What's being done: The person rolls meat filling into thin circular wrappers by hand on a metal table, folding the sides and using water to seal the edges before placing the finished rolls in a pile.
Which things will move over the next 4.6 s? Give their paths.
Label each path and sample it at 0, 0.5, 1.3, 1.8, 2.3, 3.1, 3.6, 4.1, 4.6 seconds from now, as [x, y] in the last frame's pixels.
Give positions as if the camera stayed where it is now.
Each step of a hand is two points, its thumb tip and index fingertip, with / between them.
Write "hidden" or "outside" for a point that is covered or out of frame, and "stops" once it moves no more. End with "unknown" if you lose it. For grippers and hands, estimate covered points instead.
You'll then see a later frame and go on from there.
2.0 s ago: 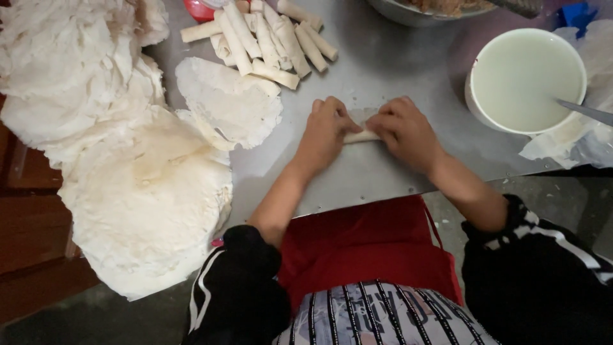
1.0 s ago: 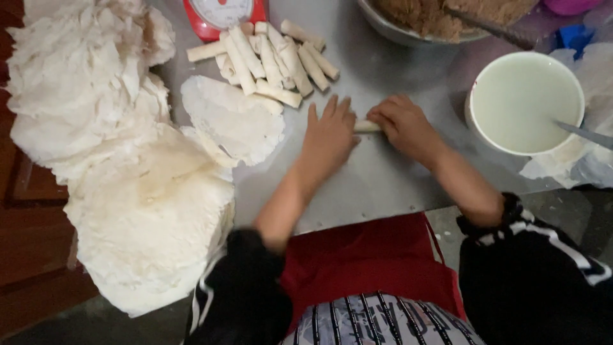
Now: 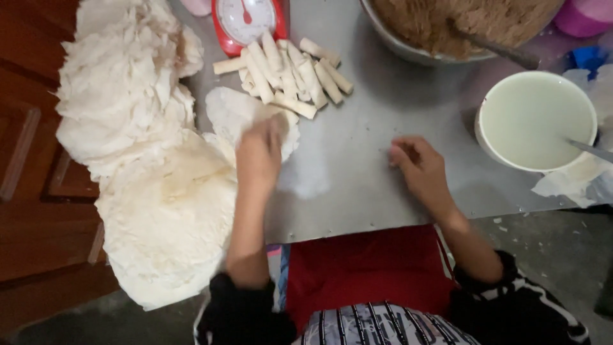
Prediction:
thin wrapper / spring roll: [244, 117] [268, 96] [372, 165] [376, 176] [391, 187] [388, 194] [378, 185] [382, 178] [368, 159]
metal table knife: [498, 48] [498, 48] [498, 48] [498, 48] [508, 36] [560, 73] [437, 199] [433, 152] [498, 65]
left hand: [278, 131]/[279, 129] [289, 119]/[294, 118] [402, 235]/[401, 185] [397, 254]/[412, 205] [370, 207]/[368, 178] [373, 207]/[351, 175] [393, 223]/[376, 174] [391, 236]/[358, 174] [379, 182]/[378, 185]
right hand: [391, 148]/[392, 143] [404, 151]/[393, 156] [468, 145]/[500, 113] [382, 131]/[380, 111] [521, 66]/[517, 73] [562, 87]/[529, 70] [477, 196]/[456, 194] [483, 177]/[458, 154] [424, 156]/[411, 145]

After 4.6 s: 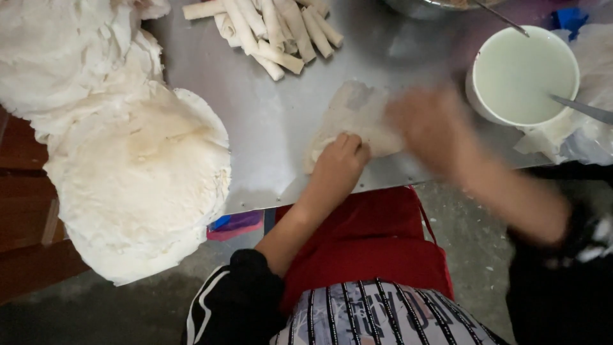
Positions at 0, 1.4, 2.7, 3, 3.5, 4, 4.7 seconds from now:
thin wrapper / spring roll: [356, 127] [358, 132] [359, 117] [350, 111] [354, 98] [353, 89] [324, 114]
left hand: [363, 153]/[362, 156] [346, 149]/[343, 148] [343, 111]/[344, 112] [338, 106]/[342, 111] [340, 106]/[349, 99] [342, 86]/[348, 83] [338, 130]/[330, 87]
right hand: [408, 126]/[395, 115] [368, 158]/[369, 156] [366, 113]/[367, 113] [351, 121]/[348, 118] [358, 104]/[358, 99] [361, 102]/[355, 85] [343, 130]/[333, 115]

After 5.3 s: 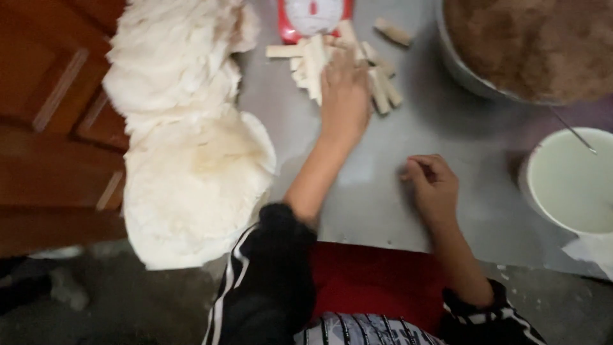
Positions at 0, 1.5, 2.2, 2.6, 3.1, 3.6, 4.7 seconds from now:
thin wrapper / spring roll: [349, 38] [370, 47] stops
spring roll: [393, 32] [393, 32] [393, 32] [401, 36] [409, 48] stops
torn wrapper scrap: hidden [352, 196] [416, 73] [449, 11] [449, 11] [449, 11] hidden
bunch of round wrappers: hidden [204, 183] [204, 183] [204, 183] [204, 183] [206, 190] [101, 154]
left hand: [361, 89]/[358, 65] [343, 177]/[357, 186] [328, 193]/[333, 185] [324, 189]/[329, 183] [320, 199]/[324, 195] [255, 201]/[241, 163] [163, 218]/[154, 210]
right hand: [411, 162]/[407, 161] [357, 205]/[357, 209] [418, 39]/[436, 31] [413, 55]/[416, 46] [434, 106]/[435, 103] [414, 176]/[409, 172] [415, 166]/[387, 166]

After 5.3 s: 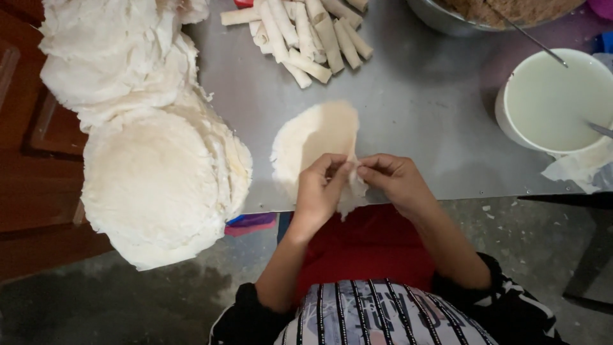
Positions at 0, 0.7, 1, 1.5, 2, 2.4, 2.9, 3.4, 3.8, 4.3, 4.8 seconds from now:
metal table knife: [529, 36] [529, 36] [529, 36] [529, 36] [529, 36] [529, 36] [529, 36] [529, 36] [529, 36] [554, 27] [583, 16]
bunch of round wrappers: [314, 149] [334, 155] [299, 140] [181, 154] [164, 171] stops
thin round wrapper: hidden hidden [353, 153] [414, 132] [397, 157] [403, 159] [398, 165] [398, 161] [405, 159] [407, 165] [407, 164]
left hand: [349, 164]/[349, 158] [287, 150]/[293, 139] [264, 139]/[262, 133] [134, 173]/[121, 157] [374, 131]/[374, 103] [406, 187]/[388, 189] [393, 201]/[391, 187] [395, 189]/[393, 177] [399, 192]/[383, 145] [407, 212]/[379, 150] [393, 206]/[407, 181]
right hand: [358, 170]/[354, 166] [367, 149]/[368, 143] [375, 129]/[364, 131] [457, 106]/[435, 107] [434, 144]/[428, 143] [504, 147]/[537, 114] [416, 107]/[417, 85] [436, 135]/[454, 118] [459, 76]/[463, 79] outside [595, 66]/[573, 38]

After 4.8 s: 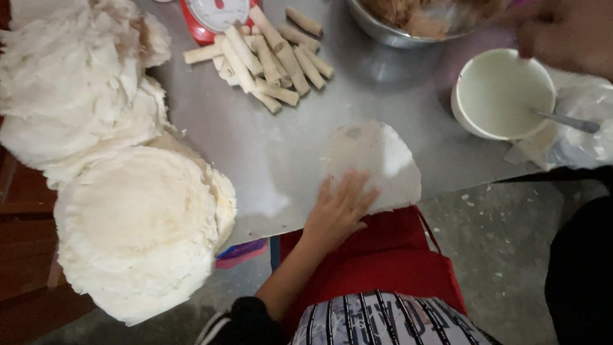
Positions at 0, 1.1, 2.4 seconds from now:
metal table knife: [484, 21] [438, 158] hidden
thin round wrapper: [371, 167] [364, 157] [358, 163]
left hand: [365, 209]/[372, 183] [388, 174]/[385, 181] [358, 194]/[359, 194]
right hand: [506, 59]/[485, 38] [426, 146]/[434, 155] [383, 195]/[377, 191]

